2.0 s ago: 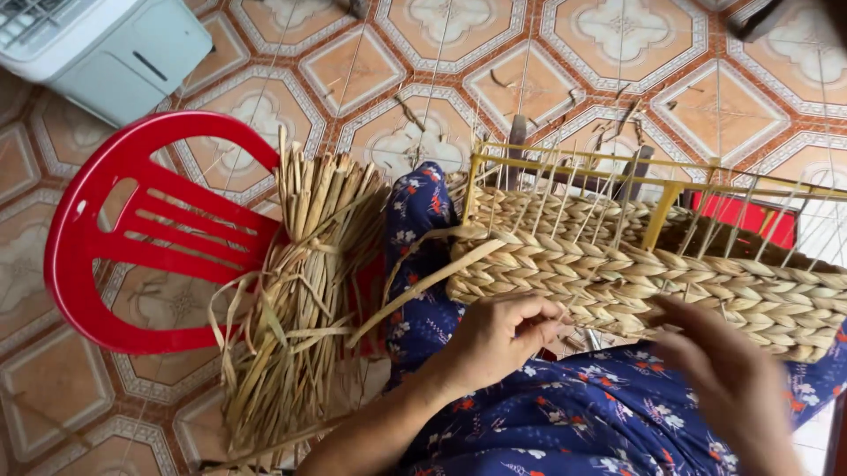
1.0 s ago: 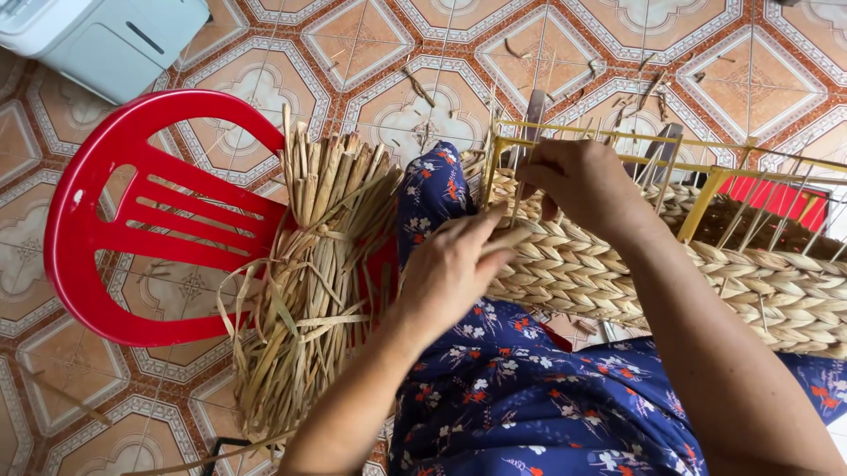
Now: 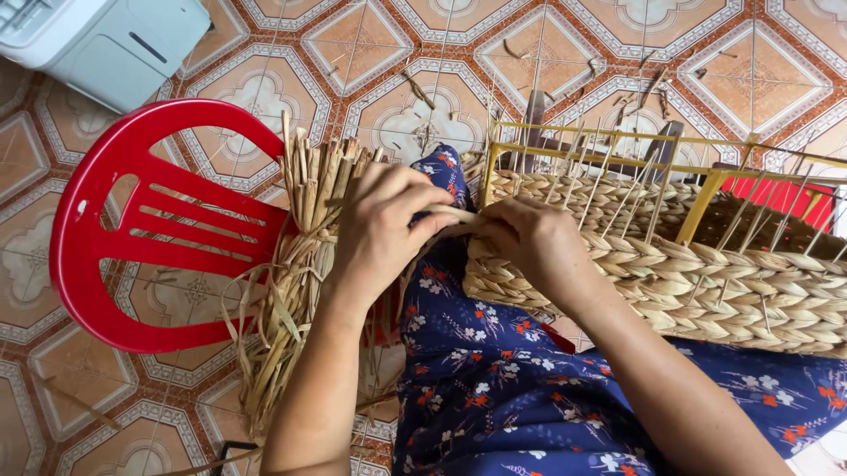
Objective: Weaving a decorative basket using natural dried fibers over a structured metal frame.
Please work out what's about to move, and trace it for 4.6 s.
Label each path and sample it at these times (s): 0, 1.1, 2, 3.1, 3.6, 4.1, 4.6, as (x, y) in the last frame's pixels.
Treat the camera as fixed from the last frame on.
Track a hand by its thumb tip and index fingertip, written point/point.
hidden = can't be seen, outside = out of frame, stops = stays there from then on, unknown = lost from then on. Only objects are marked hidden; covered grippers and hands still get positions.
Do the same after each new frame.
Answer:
woven basket on yellow metal frame: (662, 251) (657, 242) (646, 246) (658, 239) (653, 240) (667, 244) (672, 238)
short flat dried fiber strand: (453, 216) (437, 292) (434, 242) (408, 228) (393, 213) (537, 321) (461, 309)
thin brown dried fiber strand: hidden (466, 172) (384, 195) (457, 103) (525, 198) (550, 261) (524, 166)
left hand: (456, 223)/(447, 208) (454, 195)/(467, 193) (460, 274)/(450, 257) (474, 221)/(495, 208) (469, 220)/(479, 207) (493, 223)/(495, 217) (492, 210)/(493, 209)
right hand: (481, 233)/(486, 213) (497, 209)/(496, 197) (438, 210)/(459, 204) (510, 206)/(515, 167) (532, 239)/(515, 222) (555, 284)/(529, 267) (541, 238)/(517, 233)

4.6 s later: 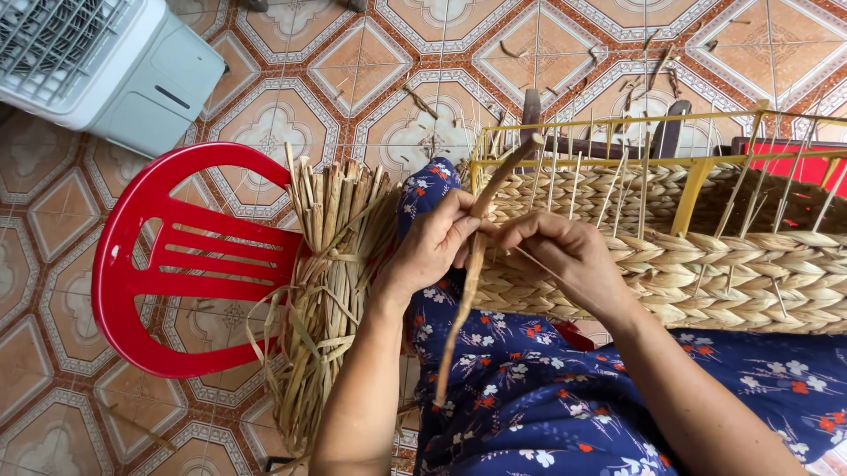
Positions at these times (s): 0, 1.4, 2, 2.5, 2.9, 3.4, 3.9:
short flat dried fiber strand: (458, 317) hidden (555, 279) (546, 277) (549, 277) (550, 276) (550, 264)
thin brown dried fiber strand: (503, 175) (572, 159) (592, 166) (578, 155) (543, 160) (594, 192) (582, 234)
left hand: (479, 219)/(480, 218) (510, 226)/(514, 218) (516, 230)/(520, 227) (514, 229)/(516, 227) (514, 230)/(514, 230) (516, 229)/(524, 221) (504, 206)/(511, 203)
right hand: (529, 242)/(505, 239) (557, 226)/(545, 203) (568, 232)/(556, 199) (545, 231)/(534, 213) (547, 212)/(538, 189) (569, 215)/(574, 216) (585, 239)/(594, 239)

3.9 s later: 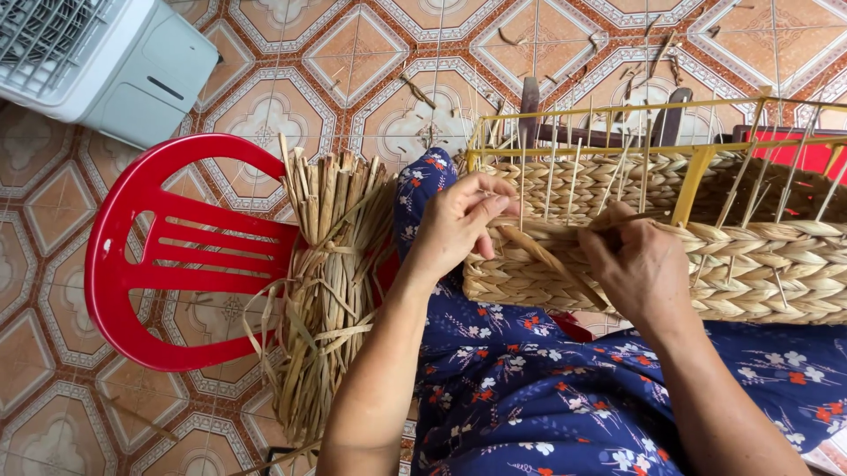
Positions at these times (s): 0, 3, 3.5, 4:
woven basket on yellow metal frame: (659, 219) (638, 217) stops
thin brown dried fiber strand: (582, 227) (553, 219) stops
long wide dried fiber strand: hidden (377, 265) (502, 253) (671, 237)
long greenish dried fiber strand: hidden (324, 255) (325, 289) (367, 260)
left hand: (503, 199)/(510, 196) (371, 281)/(367, 270) (277, 261)/(232, 241) (296, 220)/(301, 197)
right hand: (586, 232)/(595, 232) (412, 293)/(401, 252) unknown

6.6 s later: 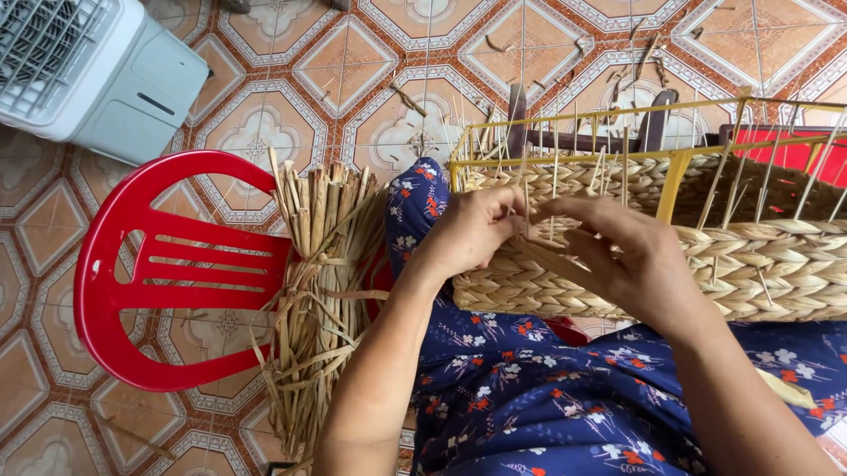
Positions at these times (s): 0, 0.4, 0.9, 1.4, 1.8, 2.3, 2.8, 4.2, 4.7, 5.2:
short flat dried fiber strand: (556, 262) (576, 266) (567, 273) (574, 262) (574, 262) (574, 262) (574, 262) hidden hidden hidden
long wide dried fiber strand: (648, 311) (654, 300) (624, 307) (675, 291) (629, 279) (622, 283) (613, 288) stops
long greenish dried fiber strand: (360, 295) (360, 295) (360, 295) (360, 295) (378, 307) (562, 238) (598, 344) hidden hidden (531, 389)
long pale dried fiber strand: hidden hidden hidden hidden hidden hidden hidden (268, 349) (253, 289) (85, 237)
left hand: (527, 218)/(529, 219) (517, 208)/(518, 192) (542, 216)/(537, 206) (353, 255)/(352, 243) (373, 284)/(376, 274) (526, 308)/(526, 296) (539, 375)/(547, 387) (261, 330)/(259, 327) (242, 276)/(244, 275) (76, 243)/(88, 221)
right hand: (564, 240)/(551, 214) (613, 240)/(612, 225) (612, 310)/(616, 285) (696, 280)/(686, 269) (659, 291)/(642, 281) (598, 280)/(579, 277) (704, 266)/(665, 256) unknown

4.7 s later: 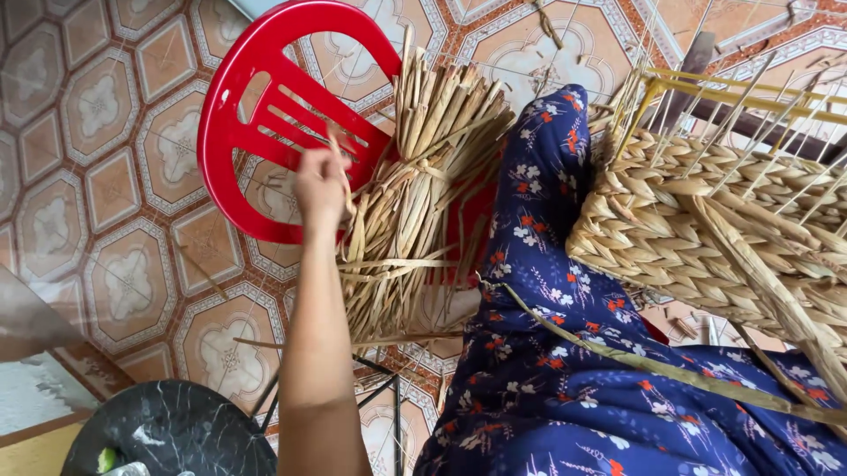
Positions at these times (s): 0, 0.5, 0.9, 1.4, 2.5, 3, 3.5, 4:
long greenish dried fiber strand: hidden (666, 370) (742, 373) (825, 361) outside outside (408, 93) (532, 159)
long pale dried fiber strand: (344, 178) (237, 56) (630, 322) (747, 233) (799, 268) (817, 310) outside hidden
left hand: (338, 162)/(339, 161) (228, 59)/(242, 39) (563, 427)/(571, 435) (586, 237)/(619, 219) (659, 150)/(676, 144) (708, 216)/(732, 208) (210, 174)/(209, 169) (467, 162)/(465, 142)

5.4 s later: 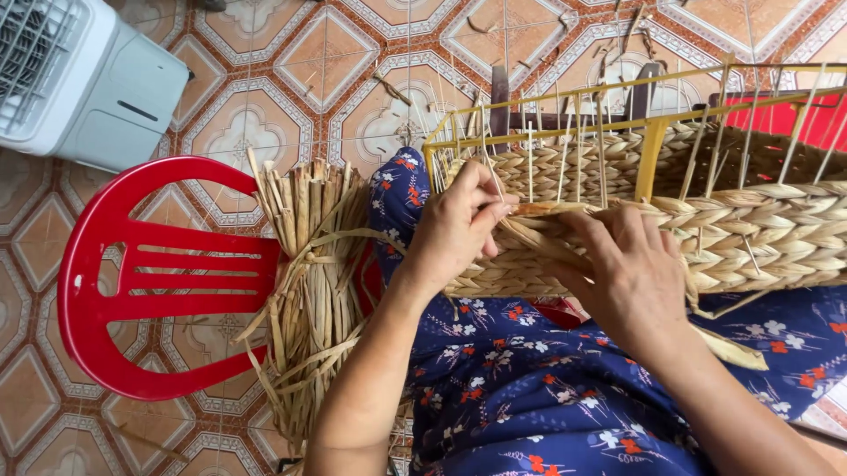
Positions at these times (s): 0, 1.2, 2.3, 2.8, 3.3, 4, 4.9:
woven basket on yellow metal frame: (638, 189) (642, 189) (649, 190) (650, 192) (653, 188) (647, 191) (663, 189)
thin brown dried fiber strand: hidden (564, 160) (564, 160) (564, 170) (575, 218) hidden hidden
long wide dried fiber strand: (635, 291) (690, 189) (698, 250) (706, 256) (707, 241) (717, 263) (630, 267)
long pale dried fiber strand: (635, 218) (601, 284) (588, 295) (596, 289) (591, 280) (568, 233) (641, 158)
left hand: (509, 203)/(493, 194) (510, 207)/(502, 196) (520, 214)/(526, 209) (525, 219)/(531, 216) (520, 209)/(527, 184) (541, 223)/(553, 217) (532, 201)/(532, 192)
right hand: (551, 264)/(570, 221) (571, 214)/(550, 187) (586, 239)/(572, 204) (563, 247)/(561, 184) (584, 215)/(589, 210) (574, 238)/(568, 219) (599, 215)/(573, 184)

